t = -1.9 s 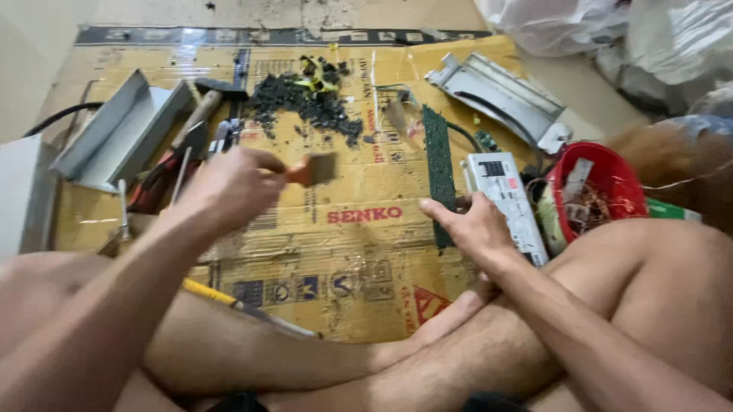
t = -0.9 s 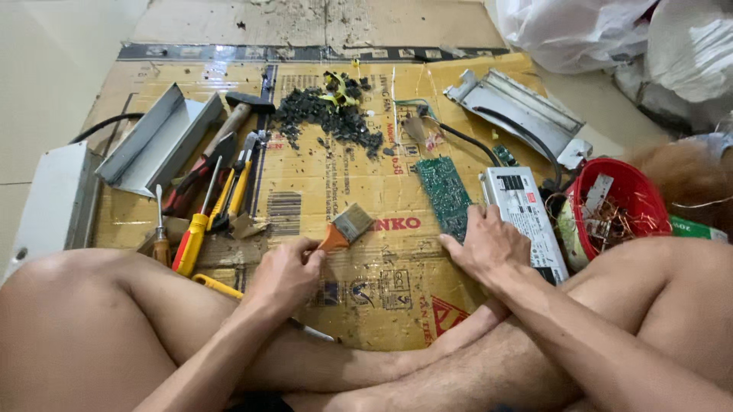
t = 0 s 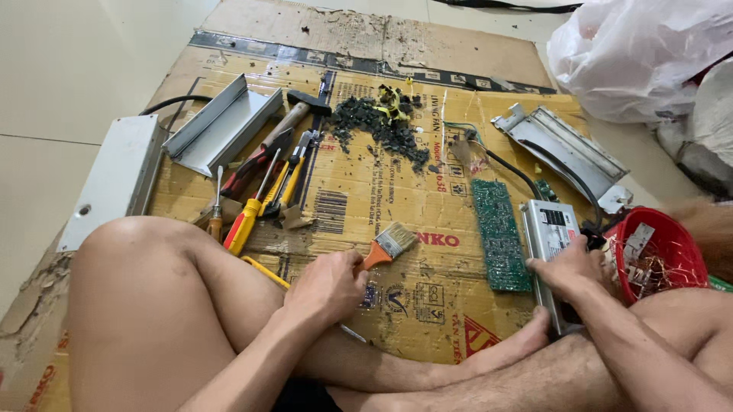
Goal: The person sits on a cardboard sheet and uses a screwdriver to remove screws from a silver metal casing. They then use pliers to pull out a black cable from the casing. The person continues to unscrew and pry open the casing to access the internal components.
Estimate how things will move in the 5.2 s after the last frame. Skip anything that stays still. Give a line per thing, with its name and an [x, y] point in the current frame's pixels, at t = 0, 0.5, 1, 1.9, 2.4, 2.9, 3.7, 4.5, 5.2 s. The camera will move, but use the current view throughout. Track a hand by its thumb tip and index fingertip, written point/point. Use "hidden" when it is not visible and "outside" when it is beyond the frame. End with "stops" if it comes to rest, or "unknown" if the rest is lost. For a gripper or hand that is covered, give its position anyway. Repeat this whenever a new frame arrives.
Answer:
orange-handled paintbrush: [371, 259] [364, 251] [364, 251] [364, 251] [379, 245] [350, 253] [287, 215] [356, 199] [356, 199]
silver casing with two black cables: [114, 183] [114, 183] [112, 179] [479, 204] [462, 225] [429, 237] [422, 259] [440, 225] [436, 221]
left hand: [361, 273]/[356, 282] [186, 169]/[136, 157] [144, 192]/[81, 181] [518, 227]/[441, 210] [362, 266]/[358, 259] [361, 272]/[342, 284] [301, 226]/[277, 198] [350, 298]/[336, 288] [355, 260]/[345, 235]
right hand: [529, 259]/[580, 243] [466, 258]/[455, 252] [445, 271]/[440, 267] [490, 173]/[438, 201] [439, 232]/[474, 204] [431, 274]/[438, 211] [426, 296]/[428, 232] [442, 246]/[462, 234] [427, 239]/[431, 200]

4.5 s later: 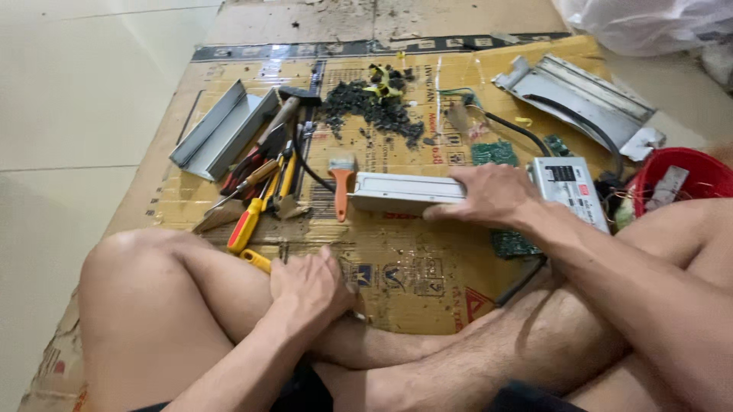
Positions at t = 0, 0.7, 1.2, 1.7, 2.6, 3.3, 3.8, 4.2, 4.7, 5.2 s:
silver casing with two black cables: [429, 195] [429, 193] [419, 203] [393, 191] [398, 196] stops
left hand: [343, 274]/[332, 267] [346, 238]/[337, 216] [318, 238]/[318, 233] [332, 246]/[334, 240] [349, 230]/[323, 211] [363, 246]/[335, 221] stops
right hand: [429, 215]/[456, 201] [422, 210]/[424, 171] [422, 207]/[400, 195] [379, 181]/[460, 180] [376, 209]/[438, 182] [403, 237]/[427, 199] [404, 241]/[427, 199] stops

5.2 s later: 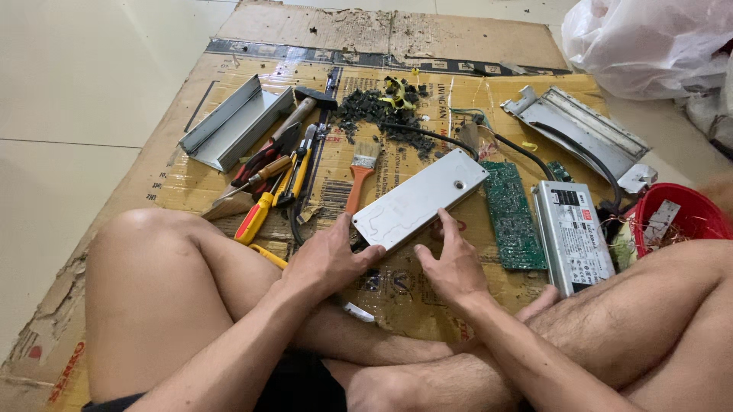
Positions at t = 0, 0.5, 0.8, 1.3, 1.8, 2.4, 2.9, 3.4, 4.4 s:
green circuit board: [513, 215] [513, 215] [513, 215] [513, 215] [495, 195] [490, 186] stops
silver casing with two black cables: [419, 200] [419, 199] [423, 204] [453, 214] [457, 218] [428, 213] [428, 214] [431, 210] [426, 218]
wooden-handled screwdriver: [253, 181] [253, 181] [253, 181] [253, 181] [253, 181] [271, 160] [271, 146] [383, 117] [366, 149]
left hand: [379, 246]/[351, 220] [380, 246]/[350, 222] [392, 259]/[356, 234] [406, 293]/[392, 283] [356, 273]/[334, 267] [304, 178]/[290, 170] [291, 151]/[281, 162] [396, 145]/[387, 148] [362, 177]/[367, 191]
right hand: [420, 248]/[442, 209] [419, 248]/[442, 209] [416, 235]/[444, 215] [407, 223]/[450, 225] [435, 238]/[470, 218] [414, 244]/[439, 203] [398, 207]/[435, 194] [403, 224]/[420, 197] [387, 211]/[409, 190]

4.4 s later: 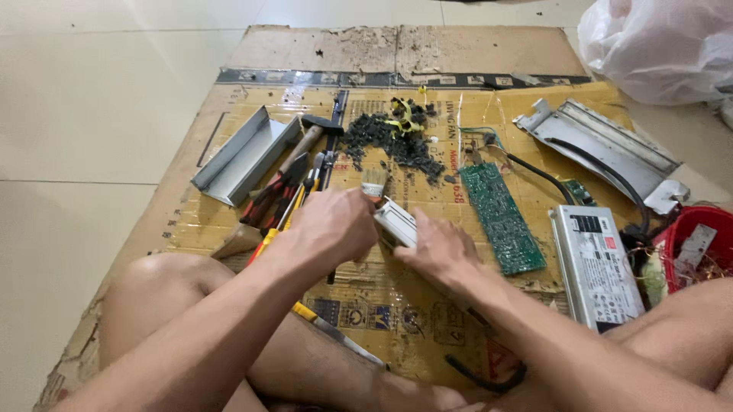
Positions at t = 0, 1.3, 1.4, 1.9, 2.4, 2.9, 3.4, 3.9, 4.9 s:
silver casing with two black cables: [432, 257] [429, 268] [431, 268] [431, 266] [436, 268] [433, 266] [432, 266] [431, 265] [440, 275]
wooden-handled screwdriver: [361, 206] hidden hidden hidden hidden [365, 216] [366, 218] [366, 220] [319, 252]
left hand: [361, 226]/[368, 237] [381, 229]/[383, 230] [385, 222]/[394, 228] [381, 224]/[381, 228] [392, 220]/[396, 219] [375, 209]/[380, 207] [367, 233]/[356, 239] [375, 223]/[364, 260] [297, 249]/[284, 242]
right hand: [391, 252]/[414, 227] [393, 242]/[419, 234] [391, 246]/[416, 235] [388, 248]/[417, 238] [394, 247]/[421, 233] [399, 245]/[420, 232] [395, 248]/[417, 233] [397, 247]/[419, 233] [408, 253]/[425, 235]

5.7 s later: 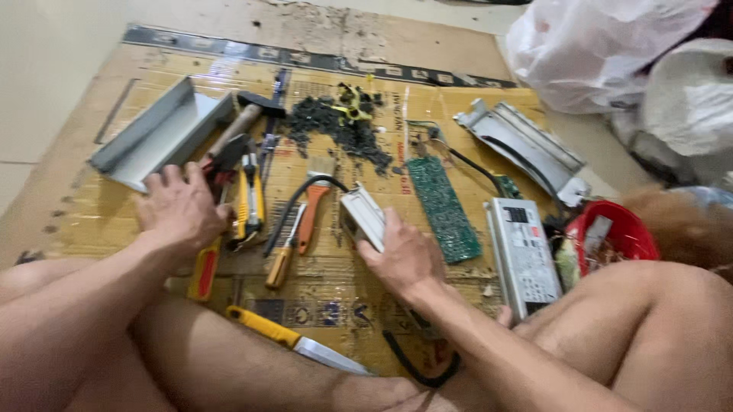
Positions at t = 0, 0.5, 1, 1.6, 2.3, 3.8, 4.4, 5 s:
red and black pliers: [223, 169] [228, 173] [225, 208] [202, 200] [303, 144] [312, 201] [307, 204] [235, 228]
left hand: [223, 210]/[189, 171] [234, 206]/[218, 206] [231, 248]/[190, 222] [206, 225]/[196, 214] [297, 172]/[290, 157] [302, 208]/[295, 202] [298, 213]/[296, 213] [251, 248]/[248, 242]
right hand: [361, 243]/[383, 227] [370, 252]/[390, 232] [369, 258]/[391, 237] [363, 254]/[373, 208] [356, 245]/[373, 199] [368, 238]/[391, 229] [365, 242]/[386, 229] [367, 258]/[386, 230]

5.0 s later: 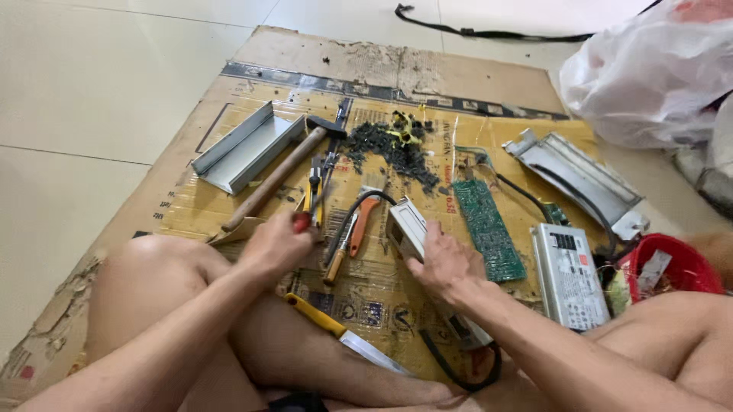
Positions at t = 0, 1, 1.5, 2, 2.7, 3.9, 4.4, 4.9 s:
orange-handled paintbrush: [365, 213] [365, 213] [365, 213] [365, 213] [360, 209] [369, 265] stops
silver casing with two black cables: [439, 272] [437, 274] [459, 274] [451, 280] [471, 265] [463, 300] [475, 297] [476, 294]
yellow and red screwdriver: hidden [286, 239] [286, 239] [286, 239] [286, 239] [268, 249] [290, 234] [288, 225]
left hand: [313, 240]/[310, 236] [317, 264]/[298, 247] [345, 271]/[338, 256] [337, 264]/[330, 255] [352, 245]/[358, 236] [281, 255]/[268, 258] [322, 240]/[309, 230] [302, 260]/[292, 240]
right hand: [411, 263]/[429, 240] [441, 290]/[421, 260] [428, 302]/[441, 267] [411, 293]/[417, 264] [429, 276]/[455, 262] [385, 265]/[425, 280] [392, 264]/[435, 280] [396, 262]/[435, 279]

